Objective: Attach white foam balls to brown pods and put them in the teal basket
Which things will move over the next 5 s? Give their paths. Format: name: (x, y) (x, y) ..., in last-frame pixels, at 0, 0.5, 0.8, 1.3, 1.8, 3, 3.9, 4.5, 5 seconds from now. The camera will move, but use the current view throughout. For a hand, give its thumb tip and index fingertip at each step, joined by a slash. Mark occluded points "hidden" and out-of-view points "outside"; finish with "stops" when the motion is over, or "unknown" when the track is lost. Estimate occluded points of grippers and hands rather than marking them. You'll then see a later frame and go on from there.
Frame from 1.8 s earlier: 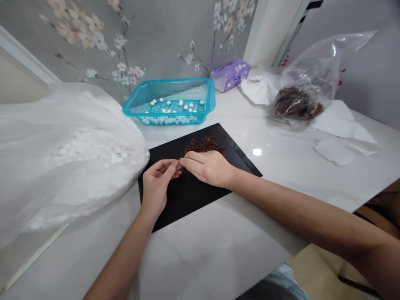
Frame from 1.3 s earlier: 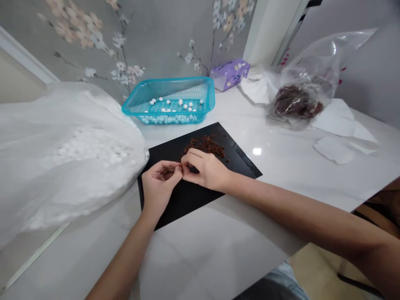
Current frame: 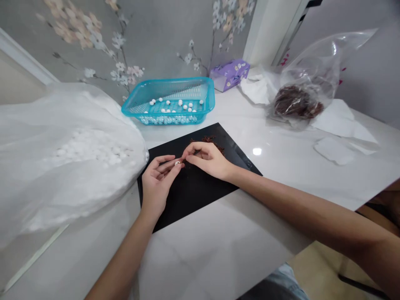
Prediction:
left hand: (182, 166)/(174, 158) (182, 167)/(173, 160) (180, 166)/(171, 159) (182, 166)/(171, 160) (179, 164)/(169, 159) (170, 159)/(169, 161) (168, 169)/(170, 160) (163, 167)/(171, 168) (182, 174)/(184, 169)
right hand: (187, 158)/(185, 160) (183, 164)/(184, 164) (186, 163)/(185, 164) (184, 163)/(187, 166) (178, 164)/(185, 162) (176, 163)/(173, 156) (104, 163)/(105, 161) (128, 162)/(125, 153) (181, 170)/(178, 174)

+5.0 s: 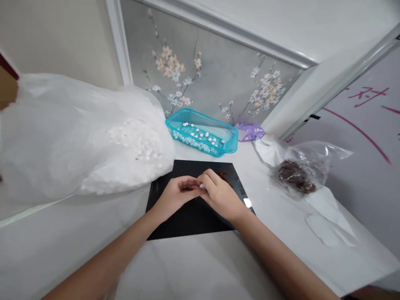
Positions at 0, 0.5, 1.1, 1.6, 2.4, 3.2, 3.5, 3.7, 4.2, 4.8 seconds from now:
white foam ball: (202, 186) (197, 176) (194, 170) (193, 169) (191, 171) (203, 186) stops
left hand: (205, 190)/(205, 186) (198, 178)/(198, 176) (192, 171)/(195, 171) (191, 171)/(195, 169) (189, 170)/(193, 171) (203, 188)/(203, 184) stops
right hand: (201, 187)/(196, 188) (219, 181)/(215, 178) (215, 185)/(212, 188) (212, 184)/(206, 185) (211, 183)/(207, 181) (216, 185)/(210, 182) (214, 186)/(208, 182) (213, 187)/(207, 184) (213, 187)/(206, 183) (206, 193)/(206, 184)

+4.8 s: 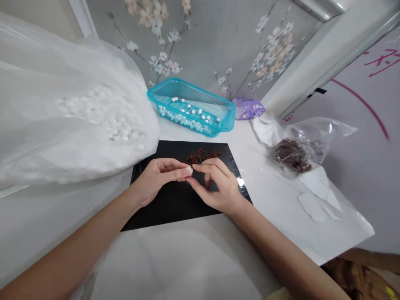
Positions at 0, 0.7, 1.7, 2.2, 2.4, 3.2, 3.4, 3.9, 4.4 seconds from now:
white foam ball: (189, 171) (190, 176) (213, 121) hidden hidden hidden hidden hidden hidden
left hand: (190, 173)/(190, 169) (191, 178)/(192, 175) (176, 153)/(189, 155) (177, 158)/(183, 156) (178, 160)/(183, 158) (170, 150)/(175, 151) (172, 152)/(176, 152) (168, 150)/(170, 149) (167, 149)/(170, 148)
right hand: (193, 179)/(192, 170) (192, 181)/(196, 183) (213, 123)/(211, 124) (127, 131)/(127, 126) (126, 132)/(124, 132) (178, 152)/(175, 148) (181, 162)/(181, 152) (183, 168)/(179, 169) (162, 202)/(160, 195)

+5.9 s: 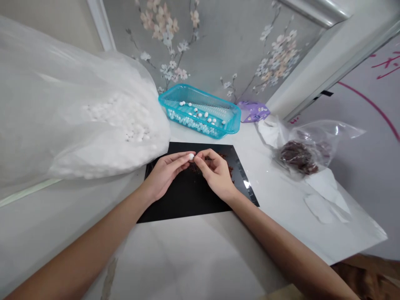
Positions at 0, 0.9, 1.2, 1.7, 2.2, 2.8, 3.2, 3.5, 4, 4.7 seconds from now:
white foam ball: (191, 157) (192, 158) (192, 156) (192, 159) (192, 159) (205, 114) hidden hidden hidden hidden
white foam ball: hidden hidden hidden hidden hidden hidden hidden hidden (190, 151) (181, 150)
left hand: (191, 157)/(195, 154) (192, 159)/(200, 154) (191, 155)/(198, 155) (191, 155)/(197, 160) (190, 155)/(197, 160) (184, 153)/(191, 153) (187, 158)/(191, 155) (186, 157)/(191, 153) (183, 151)/(189, 153) (178, 148)/(181, 149)
right hand: (196, 158)/(197, 161) (195, 159)/(198, 160) (192, 162)/(195, 157) (194, 164)/(194, 154) (193, 165)/(193, 156) (203, 115)/(205, 113) (135, 132)/(138, 129) (144, 131)/(142, 129) (189, 152)/(188, 148) (199, 172)/(193, 170)

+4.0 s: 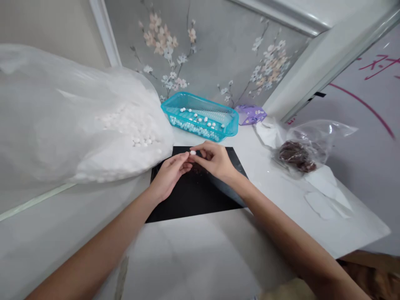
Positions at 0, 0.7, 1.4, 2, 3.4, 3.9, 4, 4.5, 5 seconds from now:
white foam ball: (193, 153) (184, 153) (192, 157) (201, 167) stops
left hand: (186, 154)/(192, 155) (181, 151)/(184, 152) (190, 157)/(190, 155) (201, 170)/(197, 162) (201, 169)/(187, 169) (200, 171)/(183, 172) (200, 172)/(182, 172) (201, 171)/(188, 168) (198, 167)/(187, 167)
right hand: (192, 154)/(191, 150) (202, 173)/(196, 171) (207, 161)/(208, 161) (210, 164)/(207, 158) (202, 174)/(205, 165) (202, 176)/(209, 169) (203, 176)/(209, 171) (203, 175)/(207, 163) (204, 174)/(207, 157)

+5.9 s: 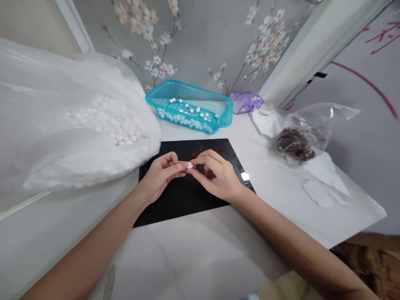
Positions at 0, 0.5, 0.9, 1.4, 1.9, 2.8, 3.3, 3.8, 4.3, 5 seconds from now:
white foam ball: (190, 165) (206, 108) hidden hidden hidden hidden hidden hidden hidden hidden
white foam ball: hidden hidden hidden hidden (169, 120) (182, 153) (191, 163) stops
left hand: (188, 164)/(174, 167) (175, 154)/(177, 152) (177, 157)/(177, 154) (174, 158)/(178, 153) (166, 150)/(173, 147) (179, 154)/(180, 150) (190, 165)/(190, 160) stops
right hand: (192, 170)/(192, 167) (205, 114)/(205, 113) (166, 112)/(168, 112) (137, 137)/(137, 136) (169, 126)/(169, 125) (203, 168)/(201, 171) (200, 162)/(201, 168) (196, 164)/(199, 169) stops

